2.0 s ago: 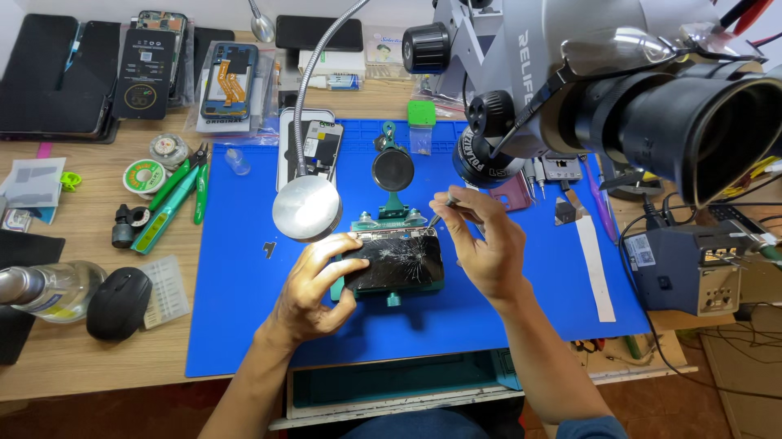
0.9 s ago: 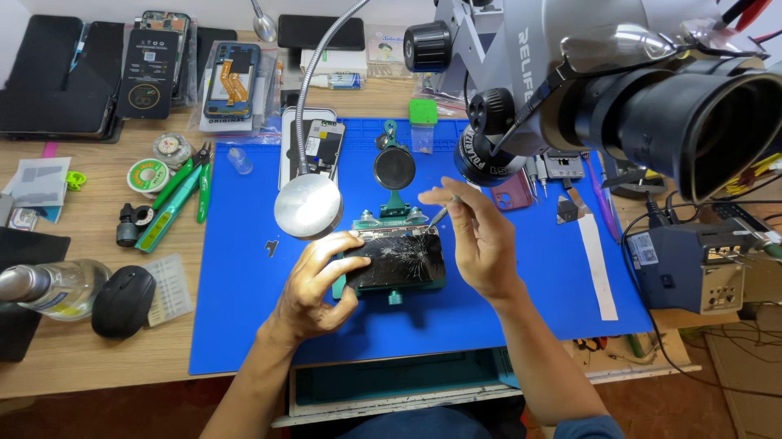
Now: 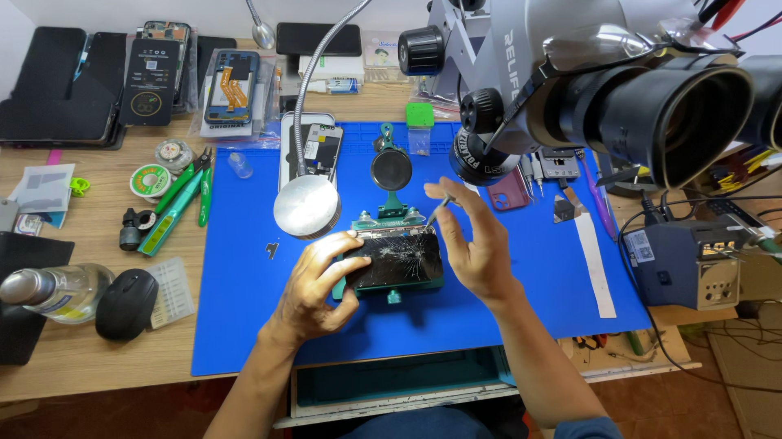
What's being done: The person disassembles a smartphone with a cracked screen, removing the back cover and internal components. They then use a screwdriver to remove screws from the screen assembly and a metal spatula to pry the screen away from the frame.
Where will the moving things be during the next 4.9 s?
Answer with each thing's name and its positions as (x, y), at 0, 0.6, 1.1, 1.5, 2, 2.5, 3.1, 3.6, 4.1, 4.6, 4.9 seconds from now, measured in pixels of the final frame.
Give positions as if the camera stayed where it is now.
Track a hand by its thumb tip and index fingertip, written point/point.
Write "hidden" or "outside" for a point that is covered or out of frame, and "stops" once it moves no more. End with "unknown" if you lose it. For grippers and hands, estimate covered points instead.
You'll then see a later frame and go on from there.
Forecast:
slim metal screwdriver: (439, 211) (443, 211) (465, 214) (427, 231) (474, 232) (527, 228) (494, 221) (508, 224) stops
cracked phone screen: (393, 259) (393, 259) (393, 259) (393, 259) (393, 259) (393, 259) (393, 259) (393, 255) (391, 237) (389, 224) (389, 221)
left hand: (349, 282)/(371, 260) (357, 293)/(371, 256) (351, 278)/(350, 258) (370, 268)/(359, 255) (263, 251)/(266, 248) (291, 259)/(291, 261) (370, 296)/(362, 256) (360, 285)/(358, 254) (354, 249)/(350, 238) (347, 232)/(348, 218) (351, 231)/(350, 219)
right hand: (438, 210)/(442, 180) (435, 219)/(451, 182) (460, 220)/(499, 186) (425, 239)/(464, 204) (465, 241)/(510, 225) (517, 236)/(552, 210) (474, 245)/(479, 223) (439, 272)/(432, 243) (439, 238)/(432, 230) (435, 227)/(434, 223) (436, 224)/(434, 219)

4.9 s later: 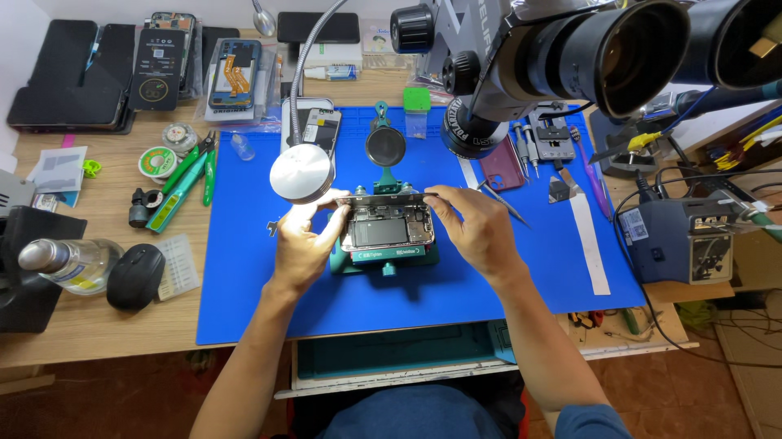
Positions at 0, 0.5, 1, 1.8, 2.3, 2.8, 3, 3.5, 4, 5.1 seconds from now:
curved metal tweezers: (520, 149) hidden hidden (517, 130) (553, 195) (517, 256) (487, 260) (459, 256) stops
right hand: (429, 198)/(428, 194) (526, 166)/(524, 162) (506, 145)/(512, 142) (513, 145)/(514, 146) (543, 194)/(558, 189) (476, 249)/(496, 231) (446, 251)/(454, 241) (430, 243)/(429, 238) stops

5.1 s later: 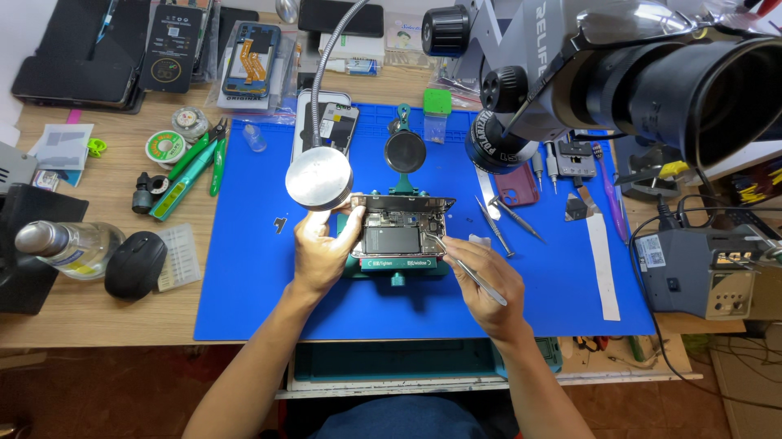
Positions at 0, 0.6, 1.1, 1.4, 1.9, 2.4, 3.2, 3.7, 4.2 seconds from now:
curved metal tweezers: (472, 272) (468, 277) (469, 278) (468, 281) (465, 285) (465, 287) (466, 284) (474, 269) (473, 261)

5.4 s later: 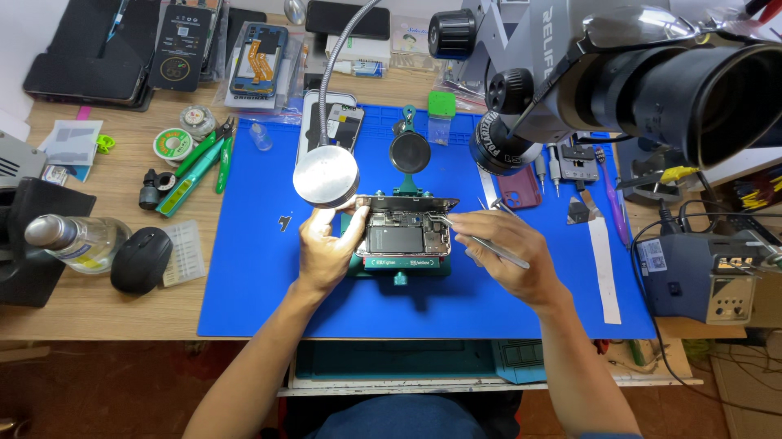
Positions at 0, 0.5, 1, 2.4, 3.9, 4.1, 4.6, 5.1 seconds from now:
curved metal tweezers: (487, 244) (479, 239) (440, 235) (447, 256) (264, 321) (234, 247) (338, 244) (438, 240)
left hand: (363, 208)/(359, 200) (365, 208)/(359, 201) (364, 208)/(359, 203) (364, 210)/(359, 208) (348, 218)/(345, 202) (358, 219)/(355, 183) (372, 212)/(363, 195) (369, 208)/(368, 208)
right hand: (458, 236)/(451, 229) (458, 228)/(455, 218) (432, 216)/(436, 216) (432, 238)/(427, 240) (276, 304)/(259, 303) (263, 237)/(264, 238) (236, 351)/(215, 344) unknown

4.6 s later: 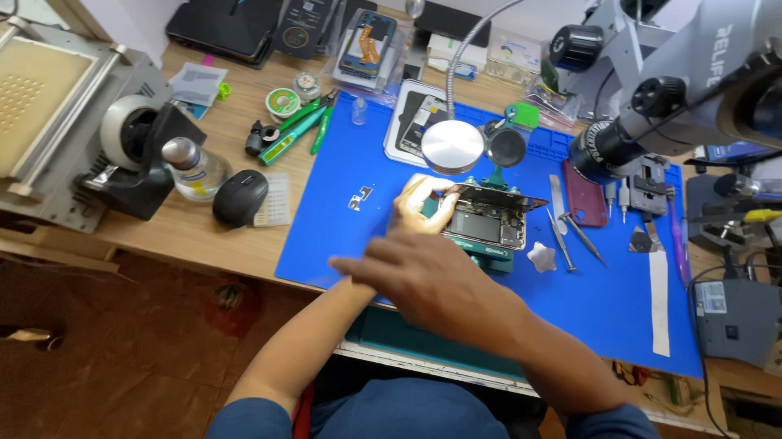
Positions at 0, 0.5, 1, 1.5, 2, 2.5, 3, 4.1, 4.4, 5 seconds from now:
curved metal tweezers: (428, 214) (519, 230) (606, 245) (597, 240) (601, 226) (622, 255) stops

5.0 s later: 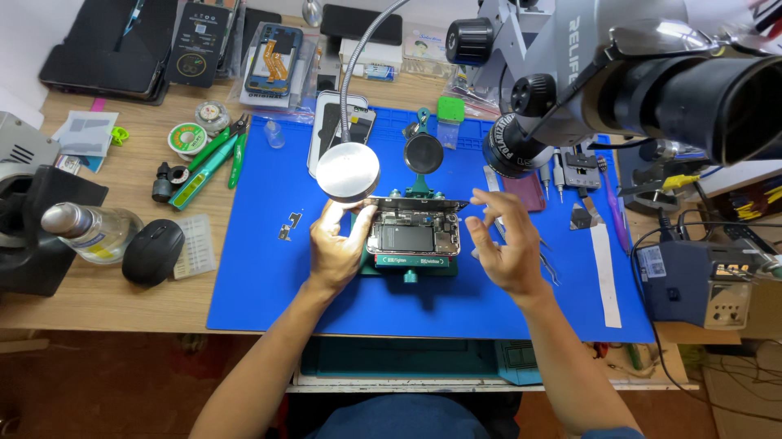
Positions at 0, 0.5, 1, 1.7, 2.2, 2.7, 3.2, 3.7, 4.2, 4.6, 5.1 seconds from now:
cracked phone screen: (418, 204) (452, 238) (497, 279) (497, 289) (441, 307) (261, 225) (278, 210) (314, 211) stops
replacement screen with white labels: (354, 130) (354, 130) (354, 130) (354, 130) (354, 130) (354, 130) (354, 130) (354, 130) (354, 130) (297, 200) (379, 259)
left hand: (372, 207)/(368, 202) (387, 230)/(389, 227) (417, 283)/(422, 276) (459, 336)/(458, 306) (421, 305)/(396, 283) (275, 226)/(245, 218) (282, 221)/(254, 212) (369, 159)/(332, 130) (353, 129)/(337, 131) (326, 223)/(291, 192) (387, 292)/(379, 245)
right hand: (473, 216)/(475, 192) (477, 232)/(471, 226) (497, 266)/(497, 244) (513, 255)/(521, 224) (453, 275)/(467, 234) (493, 248)/(503, 226) (486, 250)/(494, 227) (491, 249)/(497, 228) (491, 248)/(496, 226) (495, 247)/(501, 227) (473, 283)/(472, 260)

